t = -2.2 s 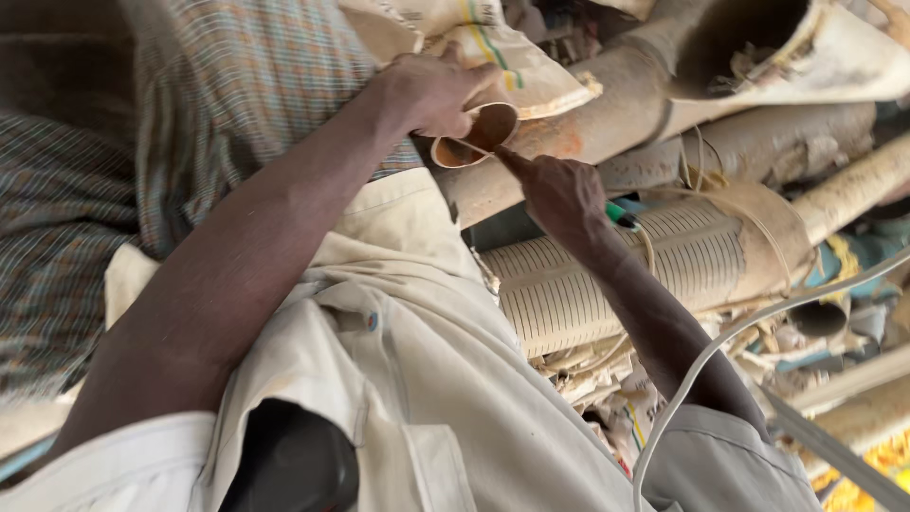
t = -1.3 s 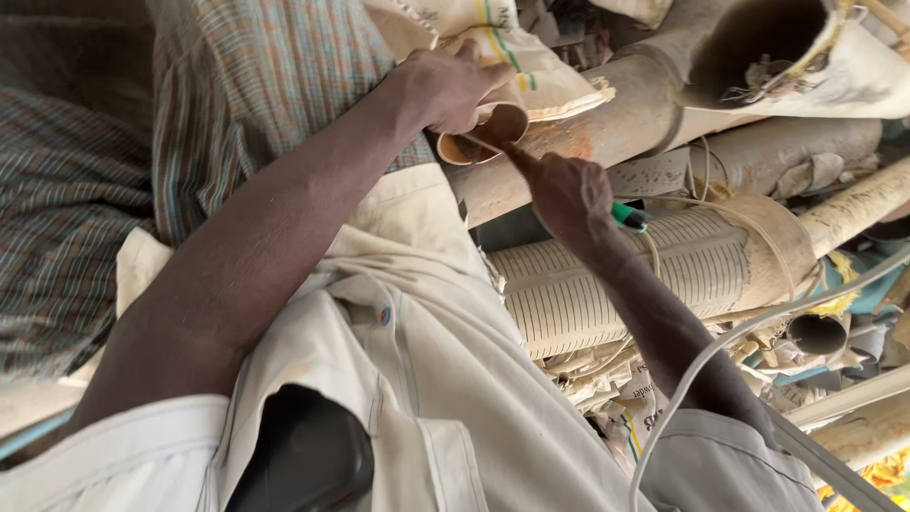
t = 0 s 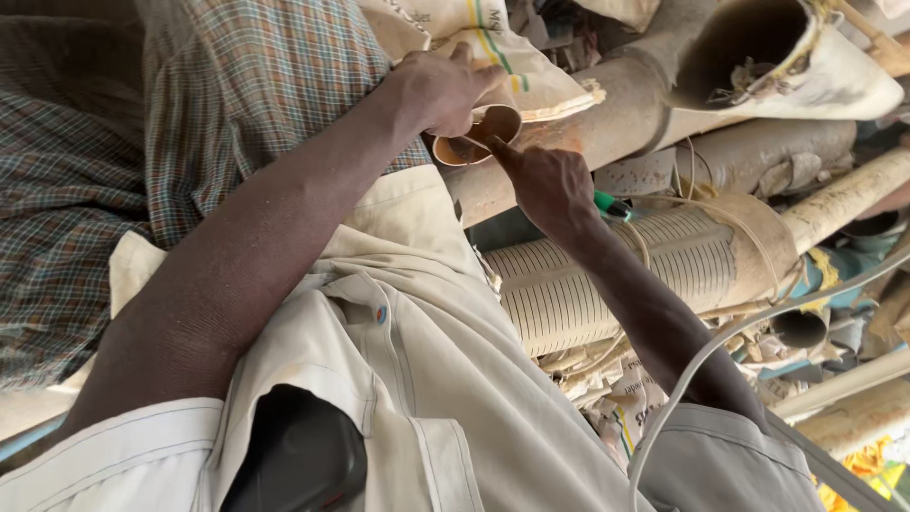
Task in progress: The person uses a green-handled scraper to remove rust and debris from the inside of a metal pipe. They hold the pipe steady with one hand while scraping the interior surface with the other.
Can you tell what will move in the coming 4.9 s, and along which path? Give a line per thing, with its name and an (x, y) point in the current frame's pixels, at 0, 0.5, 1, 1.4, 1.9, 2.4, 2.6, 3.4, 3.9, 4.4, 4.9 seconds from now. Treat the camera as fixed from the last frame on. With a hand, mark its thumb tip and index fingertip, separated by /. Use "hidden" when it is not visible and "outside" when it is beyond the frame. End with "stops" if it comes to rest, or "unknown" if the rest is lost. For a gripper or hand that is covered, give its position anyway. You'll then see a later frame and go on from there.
green-handled scraper: (543, 175) (544, 182) (537, 187) (538, 185) (541, 189) (538, 198) (536, 191) (535, 193) (537, 209) (548, 187) (549, 195)
left hand: (447, 121)/(497, 64) (469, 132)/(485, 72) (461, 148)/(466, 53) (460, 136)/(467, 53) (467, 143)/(466, 54) (468, 142)/(461, 59) (472, 150)/(462, 57) (473, 161)/(469, 66) (476, 161)/(470, 64) (477, 158)/(467, 75) (474, 154)/(465, 75)
right hand: (518, 159)/(485, 127) (513, 168)/(495, 142) (520, 174)/(492, 142) (520, 170)/(487, 135) (515, 179)/(498, 146) (516, 186)/(490, 155) (517, 180)/(495, 147) (522, 191)/(496, 154) (525, 191)/(500, 157) (536, 182)/(510, 154) (523, 184)/(504, 157)

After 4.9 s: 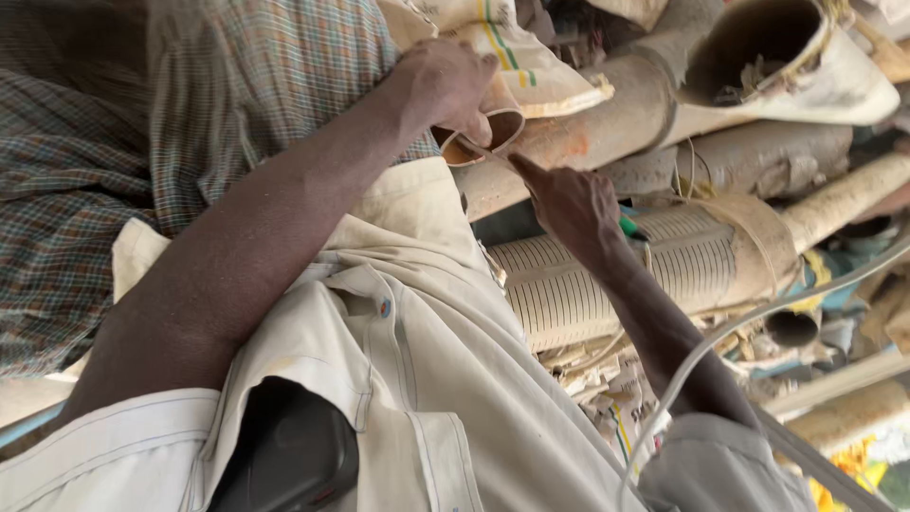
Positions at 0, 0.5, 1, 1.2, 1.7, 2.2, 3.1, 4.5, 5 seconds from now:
green-handled scraper: (555, 192) (519, 211) (509, 234) (492, 253) (505, 240) (503, 218) (494, 232) (528, 225) (513, 234)
left hand: (479, 148)/(472, 67) (480, 148)/(480, 56) (475, 147)/(486, 41) (490, 149)/(478, 58) (482, 156)/(478, 46) (484, 147)/(469, 56) (479, 148)/(468, 49) stops
right hand: (529, 180)/(509, 152) (519, 213)/(512, 175) (505, 253)/(516, 206) (488, 257)/(498, 215) (504, 257)/(502, 223) (507, 237)/(503, 201) (503, 272)/(493, 223) (529, 247)/(528, 229) (505, 271)/(518, 250)

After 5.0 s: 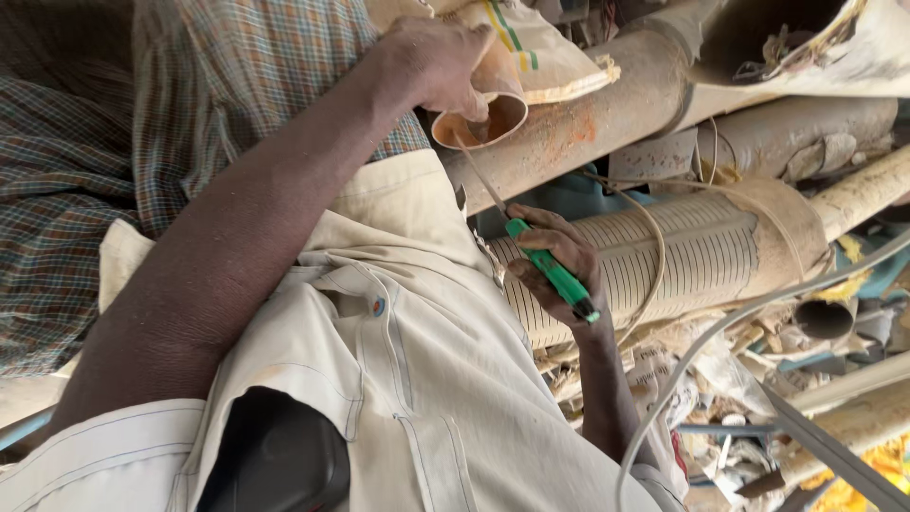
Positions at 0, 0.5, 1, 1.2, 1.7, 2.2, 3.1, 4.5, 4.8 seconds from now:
green-handled scraper: (518, 228) (500, 198) (516, 215) (503, 190) (511, 221) (507, 219) (497, 225) (501, 222) (506, 221)
left hand: (482, 125)/(475, 28) (486, 124)/(480, 26) (475, 120)/(473, 36) (482, 123)/(475, 36) (481, 116)/(479, 54) (477, 121)/(502, 46) (500, 127)/(494, 57) (521, 137)/(466, 79) (518, 134)/(472, 68)
right hand: (509, 266)/(523, 244) (499, 250)/(504, 224) (500, 242)/(507, 215) (502, 235)/(508, 209) (494, 262)/(506, 234) (501, 263)/(501, 235) (486, 262)/(489, 242) (474, 253)/(490, 233) (488, 255)/(502, 230)

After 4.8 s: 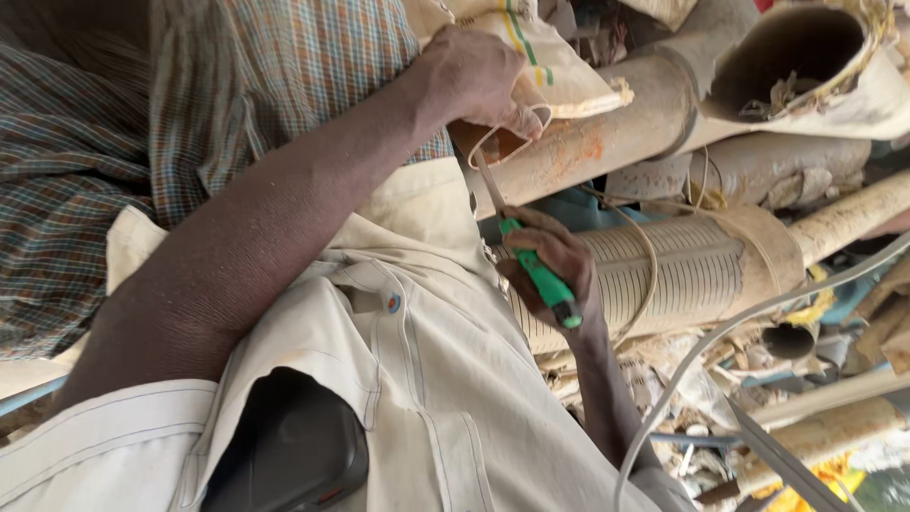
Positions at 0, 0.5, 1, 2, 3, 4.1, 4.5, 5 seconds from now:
left hand: (527, 147)/(485, 79) (498, 121)/(491, 68) (517, 141)/(497, 77) (516, 140)/(500, 70) (516, 144)/(499, 77) (516, 141)/(499, 74) (515, 146)/(505, 71) (477, 133)/(502, 65)

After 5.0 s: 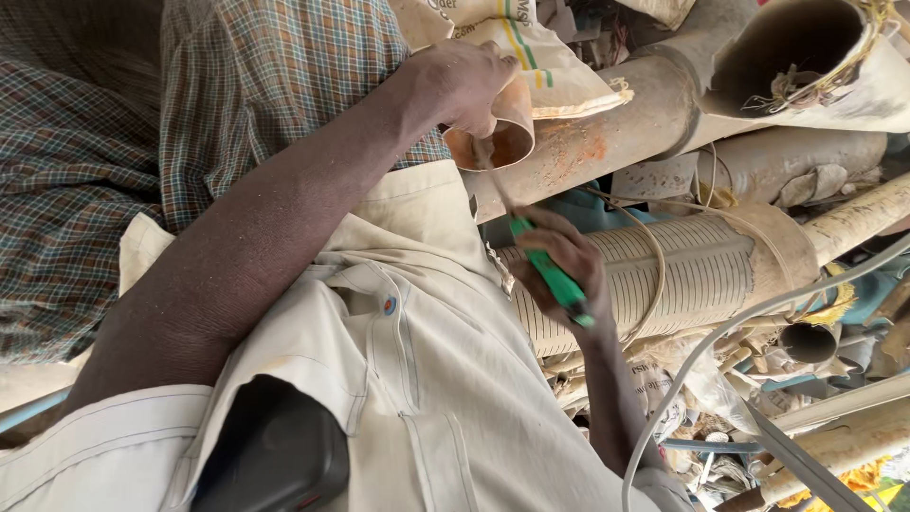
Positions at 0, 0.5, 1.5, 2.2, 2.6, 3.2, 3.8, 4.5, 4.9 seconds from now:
green-handled scraper: (522, 228) (515, 249) (521, 232) (519, 223) (513, 225) (510, 223) (507, 222) (497, 215) (494, 234)
left hand: (474, 131)/(498, 62) (468, 136)/(511, 70) (463, 142)/(496, 63) (462, 147)/(505, 70) (512, 170)/(504, 71) (476, 109)/(502, 57) (493, 134)/(489, 53) (486, 130)/(486, 50) (469, 116)/(489, 54)
right hand: (503, 264)/(517, 240) (500, 275)/(517, 257) (504, 253)/(517, 234) (510, 248)/(515, 223) (497, 254)/(508, 234) (499, 259)/(510, 237) (495, 253)/(501, 231) (490, 258)/(497, 231) (484, 274)/(498, 235)

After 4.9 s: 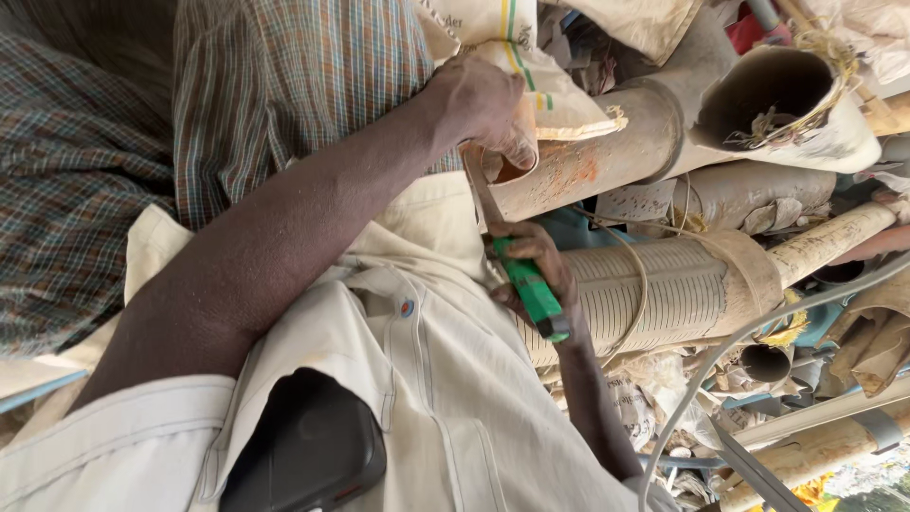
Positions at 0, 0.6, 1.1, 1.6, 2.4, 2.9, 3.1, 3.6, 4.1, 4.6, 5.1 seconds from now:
left hand: (480, 127)/(503, 70) (495, 136)/(508, 72) (499, 140)/(504, 74) (525, 163)/(496, 80) (533, 157)/(493, 81) (488, 136)/(479, 84) (524, 156)/(488, 79) (529, 161)/(487, 81) (494, 139)/(487, 71) (528, 164)/(487, 81) (528, 166)/(488, 83)
right hand: (491, 282)/(508, 245) (478, 244)/(502, 237) (484, 265)/(487, 245) (488, 256)/(498, 233) (485, 250)/(500, 221) (547, 259)/(505, 218) (486, 262)/(495, 218) (488, 248)/(489, 224) (493, 254)/(492, 229) (490, 251)/(493, 230) (498, 254)/(503, 233)

